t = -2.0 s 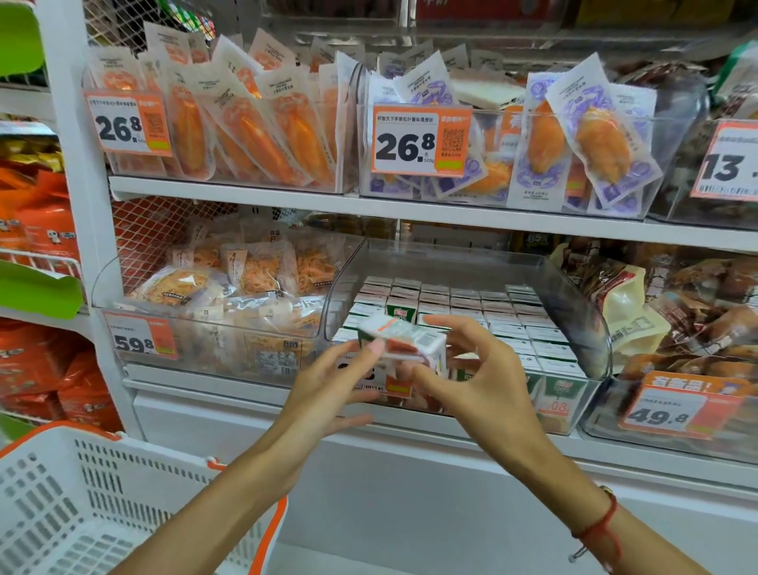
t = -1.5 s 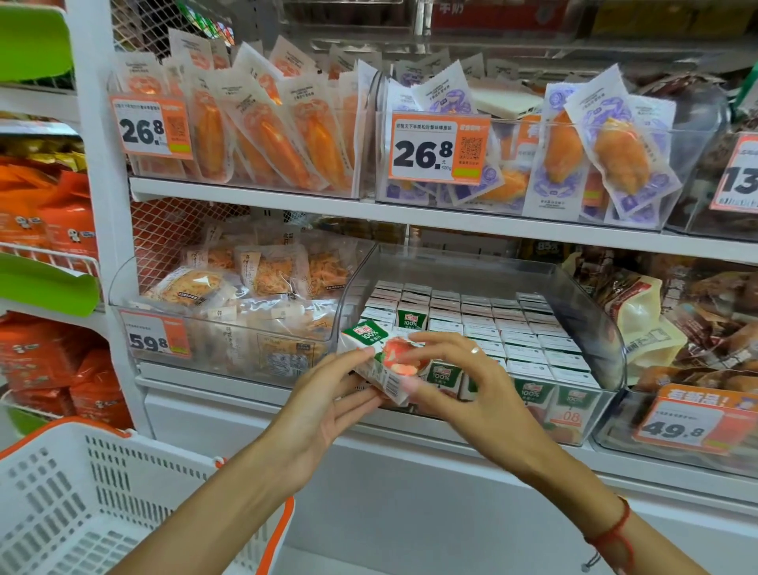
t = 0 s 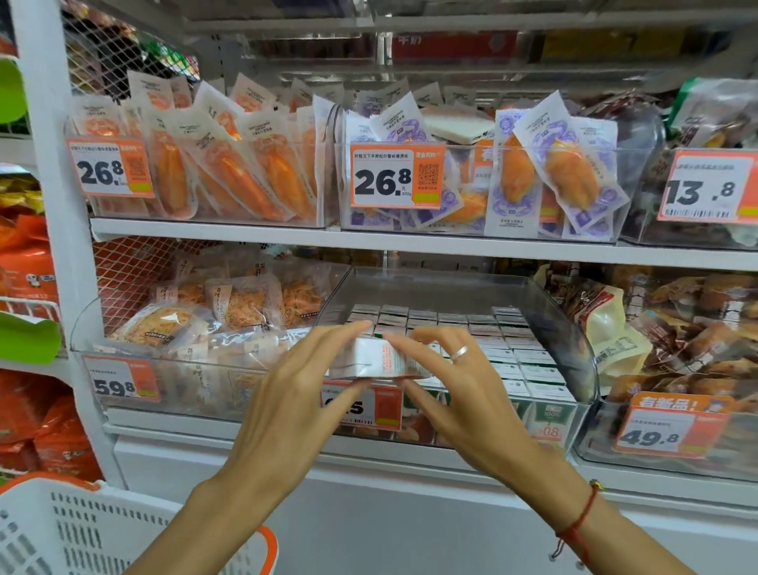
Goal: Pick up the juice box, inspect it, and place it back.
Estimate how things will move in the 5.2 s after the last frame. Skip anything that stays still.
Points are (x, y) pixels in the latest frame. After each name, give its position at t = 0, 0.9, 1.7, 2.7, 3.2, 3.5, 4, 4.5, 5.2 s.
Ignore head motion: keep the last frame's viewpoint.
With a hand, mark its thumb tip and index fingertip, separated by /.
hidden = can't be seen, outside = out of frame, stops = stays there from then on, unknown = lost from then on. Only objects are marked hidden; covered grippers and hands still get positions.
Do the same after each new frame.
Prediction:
green and white apple juice box: (372, 357) (387, 335) (389, 345) stops
green and white apple juice box: (390, 331) (390, 331) (390, 331) (388, 313) (381, 373) (370, 390) (376, 403) (378, 394) (363, 400)
left hand: (367, 390)/(371, 324) (386, 338)/(400, 309) (391, 329)/(400, 323) (388, 303)/(384, 284) (358, 332)/(359, 326) (349, 365)/(341, 360) (363, 391)/(364, 382) (360, 381)/(366, 373) (361, 385)/(363, 373)
right hand: (400, 384)/(391, 330) (462, 366)/(453, 364) (459, 365)/(454, 363) (445, 379)/(449, 368) (393, 342)/(379, 361) (377, 374)/(364, 385) (387, 380)/(378, 384) (390, 384)/(373, 378) (372, 400)/(375, 403)

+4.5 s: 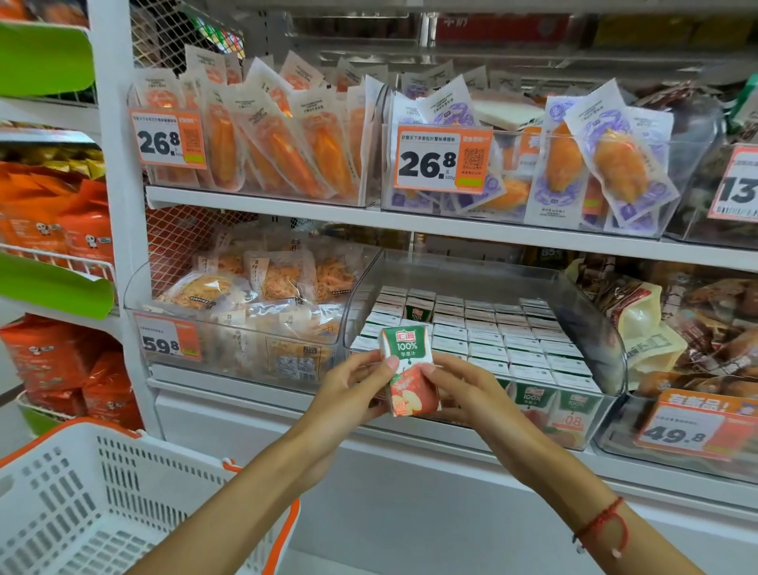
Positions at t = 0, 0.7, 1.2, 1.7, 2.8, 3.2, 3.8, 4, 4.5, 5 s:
green and white apple juice box: (410, 370) (397, 373) (408, 358) (402, 360) (394, 367) (414, 358) (397, 353) (395, 353) (423, 382) (421, 385)
left hand: (394, 356)/(398, 349) (395, 359)/(396, 349) (399, 346)/(409, 341) (396, 354)/(388, 350) (408, 370)/(388, 336) (430, 385)/(412, 331) (401, 340)/(387, 318) (388, 336)/(381, 315) (419, 356)/(425, 375) (425, 353)/(431, 387)
right hand: (422, 361)/(404, 355) (407, 372)/(408, 376) (422, 373)/(409, 362) (394, 400)/(422, 357) (415, 388)/(410, 362) (436, 351)/(427, 330) (412, 399)/(406, 324) (413, 392)/(399, 347) (434, 354)/(428, 353) (447, 350)/(431, 364)

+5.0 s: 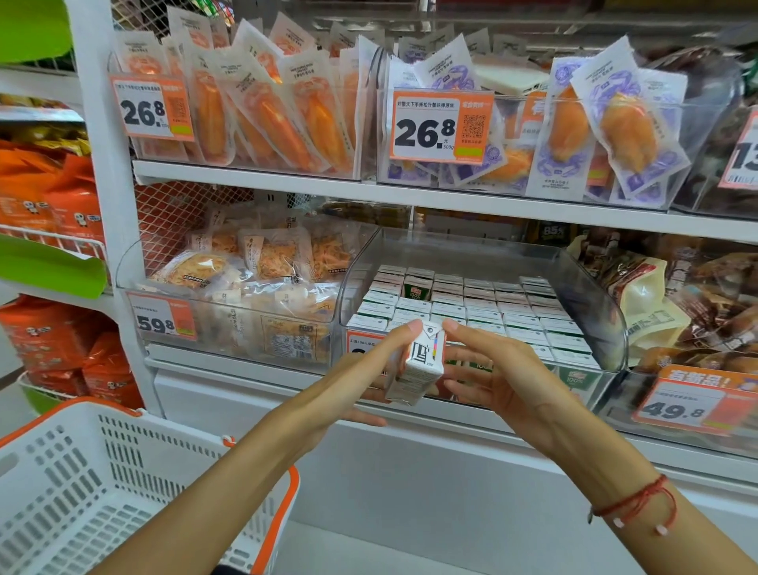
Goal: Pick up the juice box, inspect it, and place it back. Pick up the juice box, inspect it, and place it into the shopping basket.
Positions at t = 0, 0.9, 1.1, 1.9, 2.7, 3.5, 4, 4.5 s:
green and white apple juice box: (417, 360) (422, 324) (415, 336) (416, 272) (417, 288) stops
left hand: (421, 328)/(427, 363) (385, 298)/(395, 302) (394, 322)/(392, 313) (415, 277)/(422, 247) (420, 296)/(427, 279) (418, 287)/(421, 279) (416, 288)/(414, 274) (421, 272)/(417, 257)
right hand: (443, 325)/(427, 340) (426, 365)/(434, 305) (426, 375)/(424, 307) (478, 340)/(478, 331) (476, 338)/(482, 339) stops

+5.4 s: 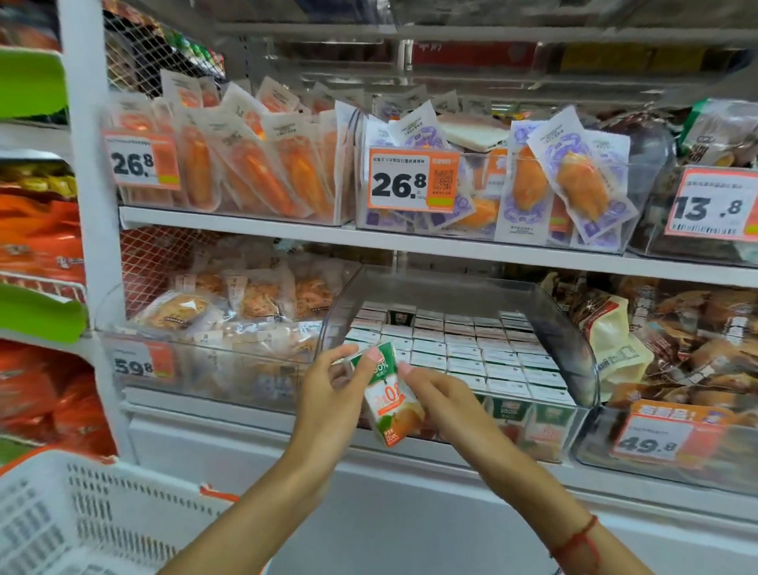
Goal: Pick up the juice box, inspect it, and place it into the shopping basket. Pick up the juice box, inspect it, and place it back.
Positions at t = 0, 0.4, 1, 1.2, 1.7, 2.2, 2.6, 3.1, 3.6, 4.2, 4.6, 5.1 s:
green and white orange juice box: (386, 394) (375, 418) (374, 399) (264, 401) outside outside outside outside hidden hidden hidden hidden
green and white apple juice box: (402, 314) (402, 314) (402, 314) (402, 314) (402, 314) (402, 314) (402, 314) (402, 314) (402, 314) (400, 316) (405, 304) (394, 358)
left hand: (374, 350)/(365, 342) (370, 374)/(371, 375) (392, 368)/(389, 353) (305, 375)/(300, 348) outside outside outside (178, 527)/(180, 509) (349, 326)/(357, 304) (332, 325)/(329, 306) (331, 327)/(330, 309) (362, 316)/(361, 298)
right hand: (396, 367)/(377, 393) (384, 413)/(380, 400) (409, 392)/(402, 378) (319, 389)/(312, 374) outside outside outside (259, 533)/(254, 538) (429, 366)/(424, 372) (402, 317)/(402, 308) (405, 304)/(404, 281) (400, 327)/(401, 299)

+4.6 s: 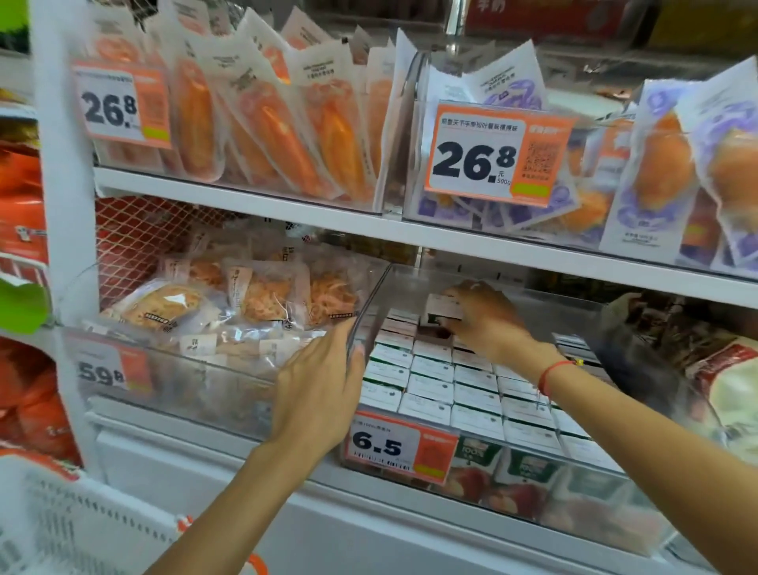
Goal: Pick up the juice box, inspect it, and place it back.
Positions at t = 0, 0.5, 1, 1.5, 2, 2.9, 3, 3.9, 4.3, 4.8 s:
green and white apple juice box: (442, 317) (455, 412) (417, 482) (393, 453) (417, 467) (406, 445) (409, 448) (431, 461) (431, 463) (451, 452)
left hand: (357, 346)/(353, 319) (412, 345)/(407, 316) (402, 443)/(422, 444) (368, 418)/(388, 422) (409, 444)/(421, 446) (375, 418)/(400, 425) (394, 426)/(408, 432) (415, 447)/(430, 422) (449, 493)/(431, 419) (464, 505)/(448, 411)
right hand: (443, 316)/(442, 288) (474, 372)/(470, 326) (460, 421)/(425, 422) (413, 478)/(401, 447) (409, 516)/(429, 462) (422, 494)/(410, 441) (413, 500)/(419, 433) (445, 479)/(432, 447) (466, 470)/(448, 441) (486, 456)/(467, 419)

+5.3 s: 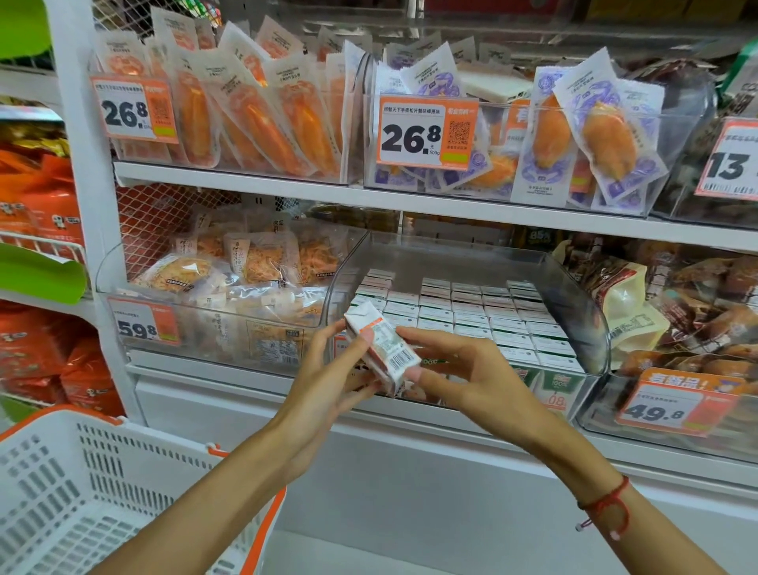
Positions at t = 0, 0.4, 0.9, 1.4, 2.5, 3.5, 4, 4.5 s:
green and white apple juice box: (383, 345) (402, 378) (388, 330) (395, 338) (405, 285) stops
green and white apple juice box: (429, 371) (429, 371) (429, 371) (429, 371) (429, 371) (429, 371) (429, 371) (436, 326)
left hand: (372, 336)/(362, 319) (382, 348)/(387, 378) (386, 337)/(362, 302) (372, 339)/(368, 317) (407, 287)/(420, 270) (355, 293)/(333, 253) (361, 321)/(319, 282) (361, 320)/(316, 284)
right hand: (404, 370)/(392, 325) (409, 354)/(400, 359) (403, 350)/(403, 332) (417, 366)/(418, 306) (490, 333)/(478, 339) (435, 344)/(433, 329) (428, 353)/(430, 334) (434, 317)/(436, 302)

